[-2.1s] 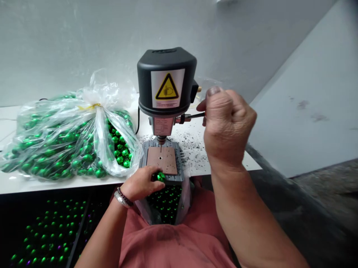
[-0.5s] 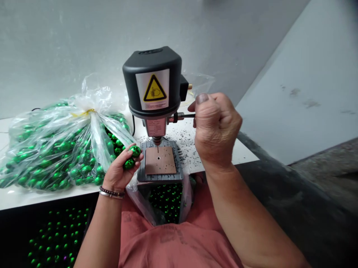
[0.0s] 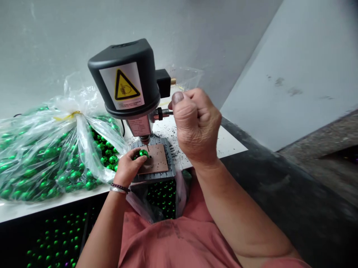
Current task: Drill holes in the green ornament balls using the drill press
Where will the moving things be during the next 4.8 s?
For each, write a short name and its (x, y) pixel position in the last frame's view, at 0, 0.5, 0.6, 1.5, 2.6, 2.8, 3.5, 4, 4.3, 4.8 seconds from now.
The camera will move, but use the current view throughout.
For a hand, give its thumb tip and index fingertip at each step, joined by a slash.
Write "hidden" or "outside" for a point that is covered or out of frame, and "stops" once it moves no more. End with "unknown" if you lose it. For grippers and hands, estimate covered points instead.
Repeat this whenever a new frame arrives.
drill press lever with red knob: (172, 112) (173, 113) (173, 112) (174, 104) (169, 98) (170, 109) (170, 124) (168, 125) (167, 123) (167, 110)
green ornament ball: (144, 154) (149, 153) (149, 153) (143, 152) (151, 154) (151, 155) (150, 155) (150, 155) (150, 155) (153, 182)
left hand: (148, 156)/(145, 150) (151, 157)/(148, 148) (152, 156)/(148, 147) (145, 153)/(143, 146) (154, 158)/(152, 149) (153, 159)/(152, 151) (152, 159)/(153, 153) (152, 160)/(153, 152) (153, 159)/(153, 152) (155, 186)/(154, 171)
right hand: (180, 93)/(173, 113) (181, 96)/(175, 114) (180, 96)/(174, 114) (174, 63)/(181, 95) (163, 45)/(179, 72) (174, 81)/(181, 102) (176, 131)/(171, 133) (177, 139)/(171, 138) (178, 126)/(171, 129) (175, 80)/(172, 101)

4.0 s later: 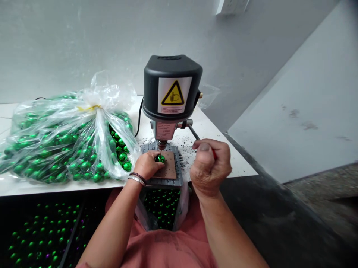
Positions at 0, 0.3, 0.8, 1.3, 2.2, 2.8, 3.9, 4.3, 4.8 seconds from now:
drill press lever with red knob: (195, 135) (197, 132) (202, 121) (204, 121) (210, 123) (208, 123) (198, 135) (193, 140) (203, 123)
green ornament ball: (161, 159) (161, 160) (162, 187) hidden hidden hidden hidden hidden hidden
green ornament ball: hidden hidden hidden (150, 166) (156, 159) (161, 159) (161, 159) (160, 160) (158, 164)
left hand: (162, 164)/(163, 157) (163, 164)/(163, 157) (164, 191)/(163, 176) (157, 172)/(154, 161) (158, 162)/(156, 155) (164, 163)/(161, 153) (164, 163)/(163, 154) (163, 163)/(162, 153) (161, 169)/(158, 160)
right hand: (202, 149)/(195, 147) (209, 137)/(198, 139) (222, 96)/(209, 114) (223, 98)/(208, 112) (224, 102)/(211, 116) (218, 107)/(210, 119) (204, 141)/(198, 147) (199, 150)/(192, 153) (223, 99)/(205, 121)

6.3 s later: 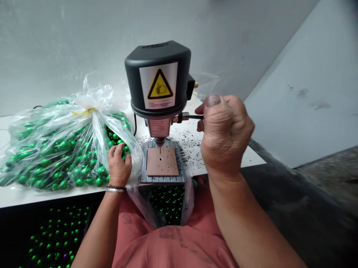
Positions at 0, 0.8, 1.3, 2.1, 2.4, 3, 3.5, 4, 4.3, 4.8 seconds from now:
drill press lever with red knob: (198, 117) (205, 116) (205, 115) (203, 104) (198, 98) (197, 100) (196, 99) (197, 114) (194, 122) (192, 128)
green ornament ball: hidden (150, 156) (157, 156) (157, 156) (158, 155) (159, 156) stops
left hand: (128, 153)/(125, 143) (149, 155)/(150, 146) (160, 160)/(157, 151) (159, 159)/(157, 148) (160, 159)/(157, 150) (162, 160)/(160, 151) stops
right hand: (219, 95)/(199, 117) (218, 98)/(204, 117) (218, 100)/(205, 118) (213, 50)/(220, 85) (213, 23)/(206, 73) (215, 25)/(207, 71) (203, 33)/(207, 72) (205, 103)/(199, 119) (201, 117)/(194, 132) (201, 131)/(193, 120)

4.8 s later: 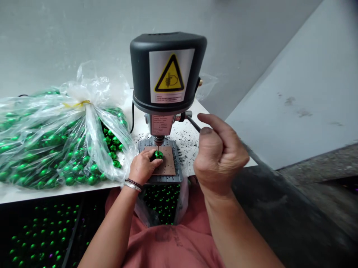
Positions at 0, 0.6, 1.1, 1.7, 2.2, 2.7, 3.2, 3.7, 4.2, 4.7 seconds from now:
drill press lever with red knob: (197, 127) (201, 120) (204, 112) (209, 111) (204, 99) (200, 96) (200, 97) (209, 103) (202, 124) (198, 128)
green ornament ball: hidden hidden hidden (147, 159) (152, 155) (156, 153) (158, 154) stops
left hand: (161, 159)/(158, 151) (160, 160)/(158, 151) (164, 190)/(163, 176) (153, 162)/(149, 151) (154, 158)/(154, 152) (157, 156)/(156, 149) (160, 159)/(157, 151) stops
right hand: (207, 131)/(198, 118) (216, 112)/(201, 107) (223, 79)/(200, 97) (227, 76)/(205, 101) (227, 37)/(224, 76) (216, 34)/(212, 67) (215, 34)/(212, 67) (230, 49)/(227, 85) (207, 125)/(207, 136) (204, 136)/(201, 139)

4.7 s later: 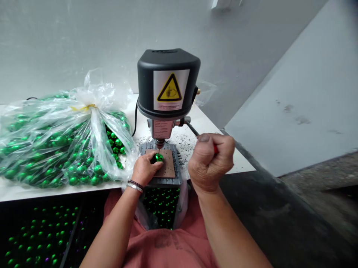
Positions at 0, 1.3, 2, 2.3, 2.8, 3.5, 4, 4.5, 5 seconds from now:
drill press lever with red knob: (195, 132) (199, 120) (200, 118) (201, 117) (201, 117) (201, 118) (204, 113) (197, 104) (197, 105)
green ornament ball: (158, 158) (155, 188) hidden hidden hidden hidden hidden hidden hidden
green ornament ball: hidden hidden hidden hidden hidden (137, 152) (152, 157) (154, 157) (159, 157)
green ornament ball: hidden hidden hidden hidden hidden (133, 168) (149, 169) hidden hidden
left hand: (161, 162)/(159, 153) (156, 196)/(156, 180) (123, 150)/(125, 146) (127, 153)/(127, 145) (129, 150)/(129, 146) (134, 148)/(139, 154) (158, 158)/(155, 155) (159, 159)/(155, 155) (162, 160)/(159, 152)
right hand: (201, 139)/(198, 143) (219, 92)/(210, 113) (218, 96)/(208, 112) (219, 96)/(207, 112) (215, 99)/(207, 113) (213, 103)/(208, 117) (221, 73)/(221, 102) (207, 54)/(213, 79) (207, 54)/(212, 79)

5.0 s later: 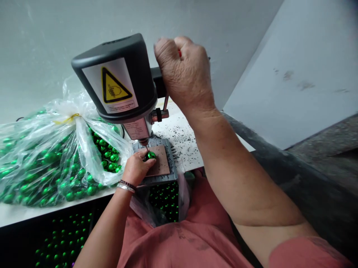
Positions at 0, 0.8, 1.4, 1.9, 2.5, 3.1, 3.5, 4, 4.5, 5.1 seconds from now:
drill press lever with red knob: (167, 97) (170, 126) (168, 128) (165, 99) (165, 94) (166, 95) (166, 95) (165, 113) (168, 129) (167, 132)
green ornament ball: (151, 156) (151, 157) (151, 156) (154, 184) hidden hidden hidden hidden hidden hidden
green ornament ball: hidden hidden hidden hidden (138, 167) (145, 157) (150, 157) stops
left hand: (154, 159)/(150, 150) (154, 160)/(152, 158) (154, 161)/(151, 157) (158, 194)/(158, 183) (140, 168)/(140, 160) (149, 158)/(146, 152) (153, 160)/(148, 151) stops
right hand: (159, 36)/(173, 65) (172, 134)/(173, 138) (174, 143)/(173, 142) (166, 49)/(176, 76) (162, 41)/(166, 67) (161, 36)/(174, 65) (158, 31)/(175, 64) (171, 91)/(179, 108) (173, 136)/(174, 138) (173, 140)/(173, 141)

